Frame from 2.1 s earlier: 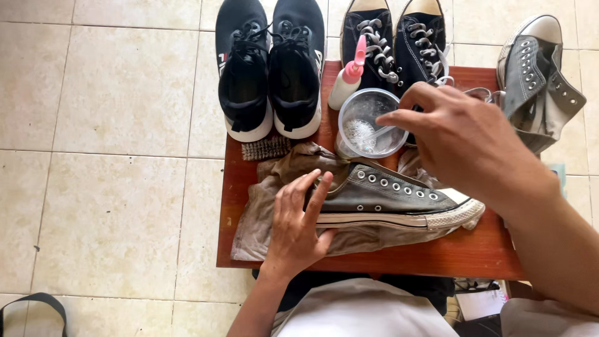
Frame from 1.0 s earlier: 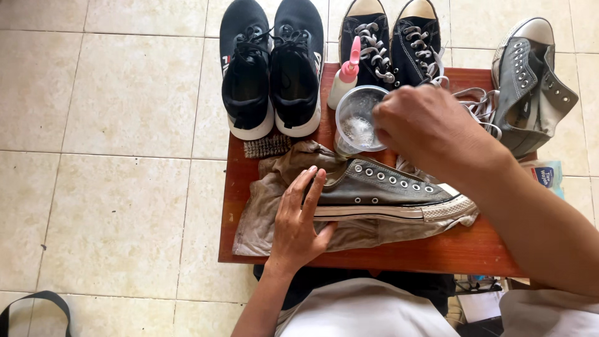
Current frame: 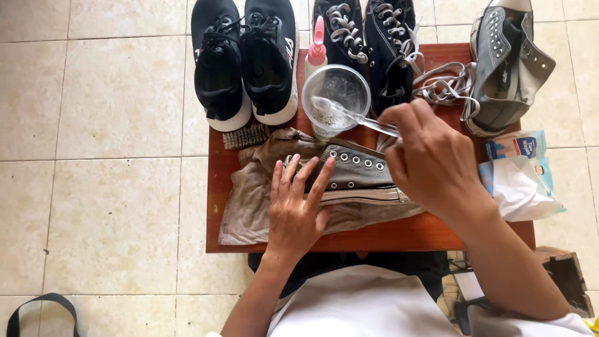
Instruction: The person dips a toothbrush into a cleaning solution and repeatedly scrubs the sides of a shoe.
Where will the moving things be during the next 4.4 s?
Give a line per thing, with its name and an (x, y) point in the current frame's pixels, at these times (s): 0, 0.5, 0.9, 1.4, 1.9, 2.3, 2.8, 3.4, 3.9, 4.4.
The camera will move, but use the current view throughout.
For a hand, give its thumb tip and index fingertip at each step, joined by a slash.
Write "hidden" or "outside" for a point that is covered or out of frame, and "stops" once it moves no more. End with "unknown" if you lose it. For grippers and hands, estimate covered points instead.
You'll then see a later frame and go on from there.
clear plastic toothbrush: (360, 119) (424, 124) (454, 208) (447, 225) (443, 219) (449, 213) (431, 224) (449, 218) (449, 225) (454, 223)
grey canvas sneaker without laces: (360, 178) (367, 179) (365, 197) (370, 201) (368, 203) (368, 203) (366, 201) (367, 202) stops
left hand: (321, 202)/(330, 163) (331, 200)/(336, 169) (333, 209)/(351, 183) (371, 206)/(406, 188) (388, 206)/(408, 188) (387, 210)/(407, 195) (386, 215)/(406, 195) (392, 215)/(410, 199) (391, 219)/(414, 203) (397, 214)/(417, 200)
right hand: (402, 141)/(390, 123) (460, 169)/(441, 139) (462, 227)/(460, 201) (449, 246)/(453, 224) (449, 248)/(452, 226) (458, 242)/(460, 221) (438, 252)/(443, 235) (454, 235)/(456, 215) (454, 243)/(455, 224) (460, 241)/(462, 223)

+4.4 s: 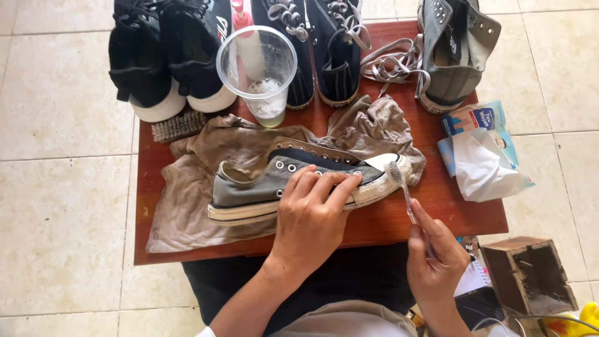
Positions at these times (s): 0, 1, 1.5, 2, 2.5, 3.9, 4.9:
clear plastic toothbrush: (409, 204) (391, 213) (399, 217) (397, 216) (390, 207) (420, 226) (426, 222)
grey canvas sneaker without laces: (307, 187) (297, 184) (295, 192) (293, 182) (294, 173) (309, 204) (311, 202)
stained beige cloth: (283, 179) (283, 179) (283, 179) (283, 179) (286, 181) (301, 199) (301, 199)
left hand: (340, 194)/(359, 175) (320, 196)/(342, 178) (319, 207)/(343, 191) (327, 195)/(336, 169) (333, 189)/(336, 157) (332, 221)/(360, 202) (337, 219)/(359, 198)
right hand: (417, 225)/(416, 203) (396, 239)/(400, 216) (402, 237)/(408, 216) (375, 214)/(402, 243) (375, 203)/(377, 213) (428, 255)/(428, 230) (433, 249)/(433, 224)

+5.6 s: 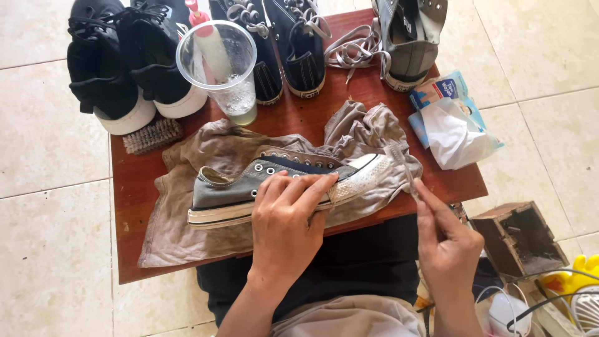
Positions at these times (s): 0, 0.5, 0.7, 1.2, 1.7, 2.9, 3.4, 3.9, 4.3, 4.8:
clear plastic toothbrush: (412, 183) (398, 193) (396, 199) (406, 187) (409, 185) (411, 177) (391, 194) (401, 194) (402, 193) (386, 203)
left hand: (313, 206)/(333, 178) (317, 204)/(333, 177) (316, 204)/(333, 178) (323, 205)/(332, 176) stops
right hand: (422, 206)/(420, 184) (411, 220)/(407, 195) (408, 227)/(404, 200) (419, 213)/(415, 189) (420, 208)/(416, 186) (423, 204)/(419, 182) (410, 224)/(404, 198) (414, 222)/(409, 200) (417, 219)/(412, 194) (404, 229)/(398, 203)

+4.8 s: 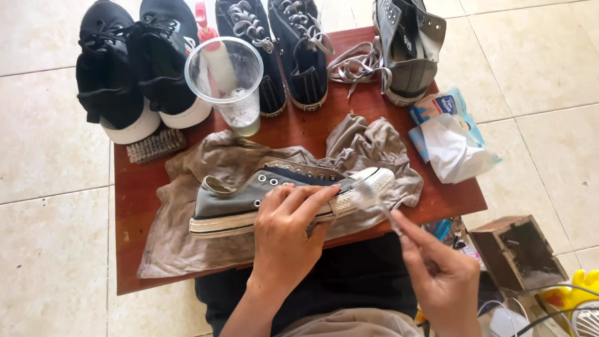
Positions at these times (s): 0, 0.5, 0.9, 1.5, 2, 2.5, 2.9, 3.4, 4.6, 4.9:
clear plastic toothbrush: (387, 214) (412, 200) (393, 210) (390, 222) (405, 200) (410, 198) (401, 207) (405, 202) (390, 210) (380, 216)
right hand: (405, 241)/(399, 215) (423, 223)/(419, 199) (407, 239)/(402, 214) (407, 246)/(401, 224) (421, 230)/(418, 204) (421, 224)/(419, 200) (413, 234)/(409, 208) (418, 230)/(415, 206) (405, 240)/(405, 215) (396, 246)/(391, 219)

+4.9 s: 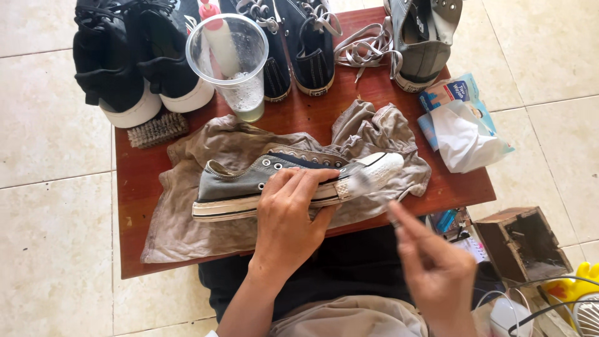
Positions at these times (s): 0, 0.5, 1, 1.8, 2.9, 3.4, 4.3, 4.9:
clear plastic toothbrush: (387, 206) (404, 198) (406, 197) (395, 200) (394, 198) (373, 208) (383, 205) (390, 199)
right hand: (402, 237)/(398, 209) (416, 226)/(415, 200) (420, 223)/(418, 199) (407, 230)/(407, 204) (409, 226)/(405, 198) (388, 237)/(386, 211) (396, 234)/(393, 207) (404, 229)/(402, 202)

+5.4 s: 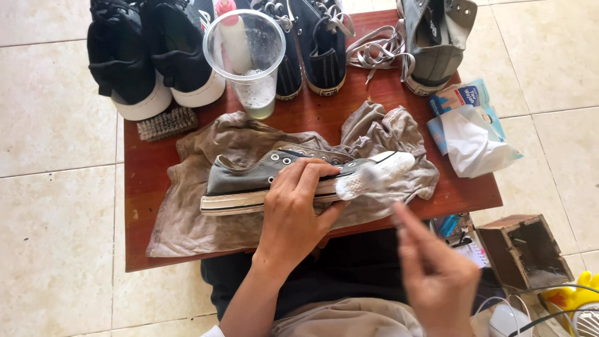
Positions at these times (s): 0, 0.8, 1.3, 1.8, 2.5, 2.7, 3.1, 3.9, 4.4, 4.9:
clear plastic toothbrush: (391, 204) (402, 197) (401, 197) (392, 199) (419, 192) (394, 201) (416, 192) (381, 211) (417, 189) (390, 201)
left hand: (343, 198)/(335, 170) (326, 204)/(323, 168) (329, 201)/(322, 166) stops
right hand: (404, 235)/(402, 208) (414, 228)/(412, 199) (413, 227)/(410, 200) (405, 228)/(402, 199) (425, 223)/(424, 198) (411, 232)/(406, 204) (427, 219)/(424, 195) (395, 240)/(392, 212) (427, 215)/(426, 193) (406, 233)/(403, 204)

